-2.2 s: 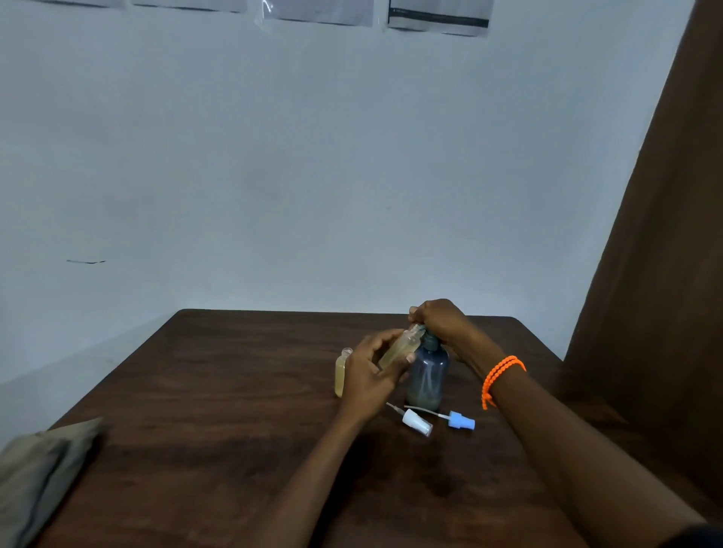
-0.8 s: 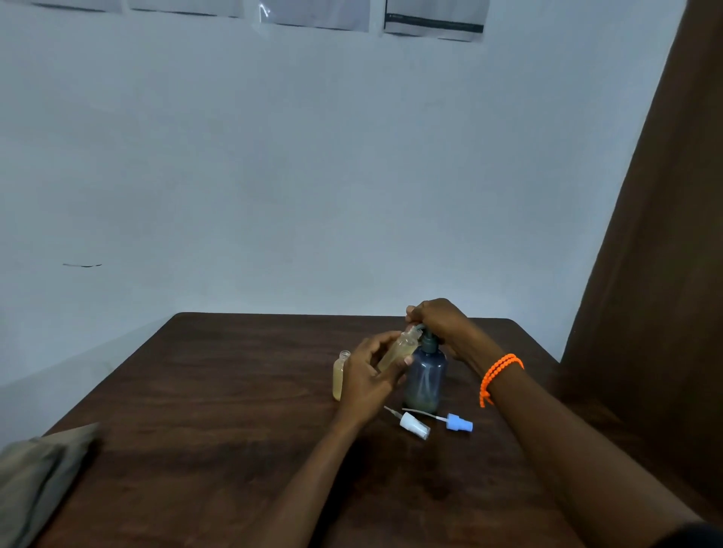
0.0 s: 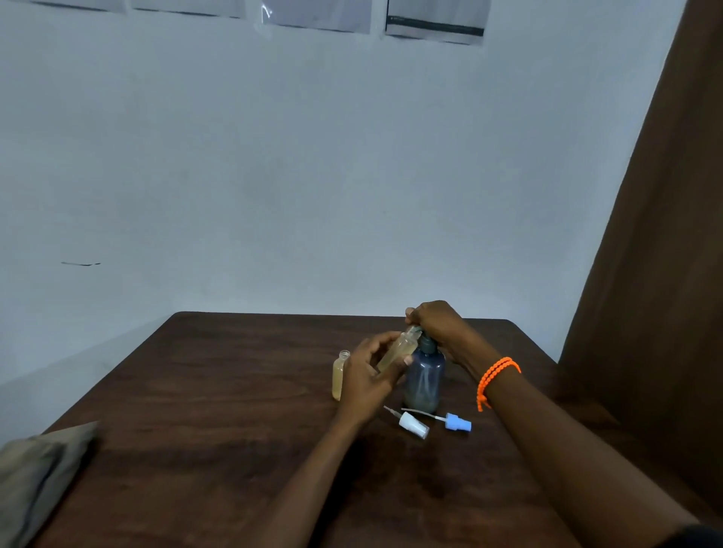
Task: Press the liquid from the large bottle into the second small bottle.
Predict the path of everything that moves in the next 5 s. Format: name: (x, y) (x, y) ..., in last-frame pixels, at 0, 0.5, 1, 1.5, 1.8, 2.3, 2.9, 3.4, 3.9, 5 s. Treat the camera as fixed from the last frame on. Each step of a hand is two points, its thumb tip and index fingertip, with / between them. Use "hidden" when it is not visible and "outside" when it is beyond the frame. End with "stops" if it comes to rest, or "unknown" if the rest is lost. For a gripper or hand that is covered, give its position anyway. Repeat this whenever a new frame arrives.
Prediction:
right hand: (408, 322)/(407, 321) (409, 323)/(409, 322) (412, 316)/(411, 315) (410, 317)/(409, 321) (411, 319)/(412, 318) (411, 318)/(413, 317) (409, 317)/(413, 320) (410, 320)/(413, 322) (412, 321)/(410, 323) (420, 279)/(415, 311)

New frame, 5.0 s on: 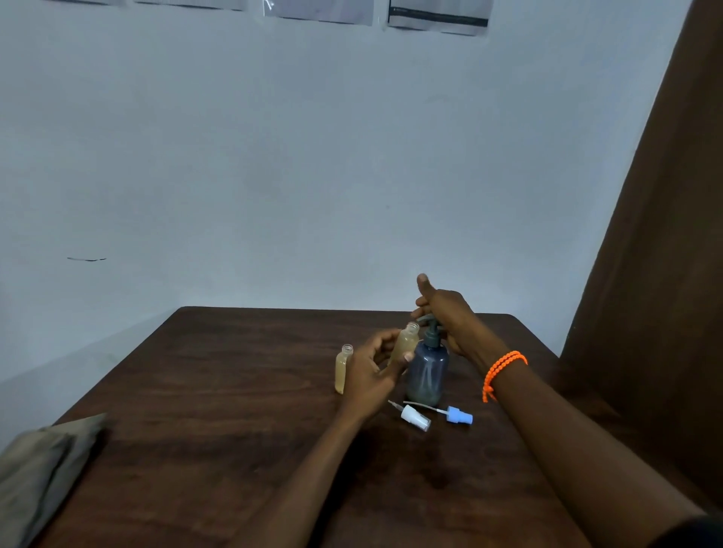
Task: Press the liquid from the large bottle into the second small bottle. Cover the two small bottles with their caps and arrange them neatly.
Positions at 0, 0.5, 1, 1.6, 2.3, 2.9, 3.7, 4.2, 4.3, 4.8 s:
slim small clear bottle: (406, 345) (368, 372) (348, 409) stops
white spray cap: (416, 417) (416, 417) (408, 409) (393, 350) (374, 338) (353, 373) stops
large blue pump bottle: (427, 368) (424, 383) stops
left hand: (409, 349)/(402, 331) (373, 380)/(359, 364) (356, 414)/(339, 389) (360, 413)/(348, 391) (361, 412)/(346, 391) (360, 412)/(346, 392) (357, 413)/(344, 395) (359, 413)/(346, 392) (358, 414)/(345, 395) (361, 413)/(346, 388)
right hand: (422, 274)/(417, 306) (438, 362)/(451, 369) (402, 413)/(403, 407) (389, 357)/(380, 351) (371, 348)/(361, 343) (347, 384)/(349, 368) (345, 394)/(359, 378) (350, 391)/(347, 375) (344, 391)/(353, 376) (355, 386)/(347, 375)

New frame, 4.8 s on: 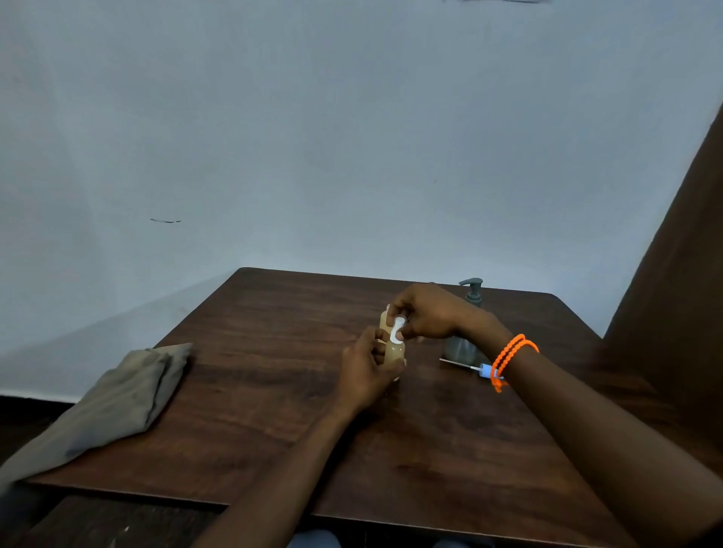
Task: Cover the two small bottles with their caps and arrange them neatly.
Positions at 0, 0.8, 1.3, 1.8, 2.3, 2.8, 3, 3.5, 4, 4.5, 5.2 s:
slim small clear bottle: (393, 358) (359, 336) (348, 331) stops
wide small clear bottle: (385, 323) (385, 323) (385, 323) (385, 323) (390, 325) (390, 325) (390, 325) (390, 326) (390, 328) (392, 326) (395, 292)
white spray cap: (398, 330) (360, 311) (349, 303) stops
blue spray cap: (487, 372) (490, 372) (486, 369) (436, 275) (401, 287) (392, 303) (391, 306) (393, 298) (393, 300) (394, 302) (396, 273)
large blue pump bottle: (461, 339) (461, 339) (461, 339) (461, 339) (461, 339) (461, 339) (461, 339) (461, 339) (461, 339) (470, 324) (444, 282)
left hand: (402, 362)/(390, 341) (367, 335)/(354, 326) (365, 333)/(327, 311) (405, 349)/(387, 331) (399, 337)/(378, 322) (391, 336)/(385, 328) (390, 334)/(384, 327) (389, 335)/(381, 323) (390, 337)/(386, 329) (400, 329)/(388, 333) (399, 294)/(391, 301)
right hand: (400, 336)/(393, 327) (495, 371)/(508, 365) (485, 384)/(485, 370) (449, 281)/(428, 276) (412, 284)/(398, 285) (389, 298)/(391, 296) (379, 301)/(401, 299) (378, 310)/(399, 307) (386, 312)/(408, 308) (446, 355)/(473, 321) (431, 302)/(451, 285)

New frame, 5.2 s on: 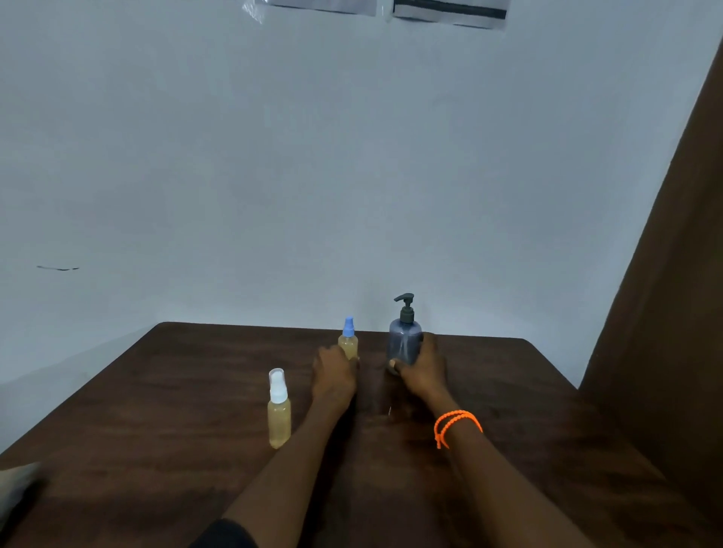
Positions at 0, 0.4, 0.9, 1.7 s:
slim small clear bottle: (279, 423) (279, 423) (279, 423) (298, 357)
white spray cap: (278, 385) (278, 385) (278, 385) (298, 330)
left hand: (353, 353)/(344, 361) (375, 382)/(330, 353) (285, 443)/(246, 419) (309, 369)/(296, 368)
right hand: (391, 363)/(414, 340) (389, 385)/(420, 364) (369, 435)/(385, 415) (359, 431)/(384, 417)

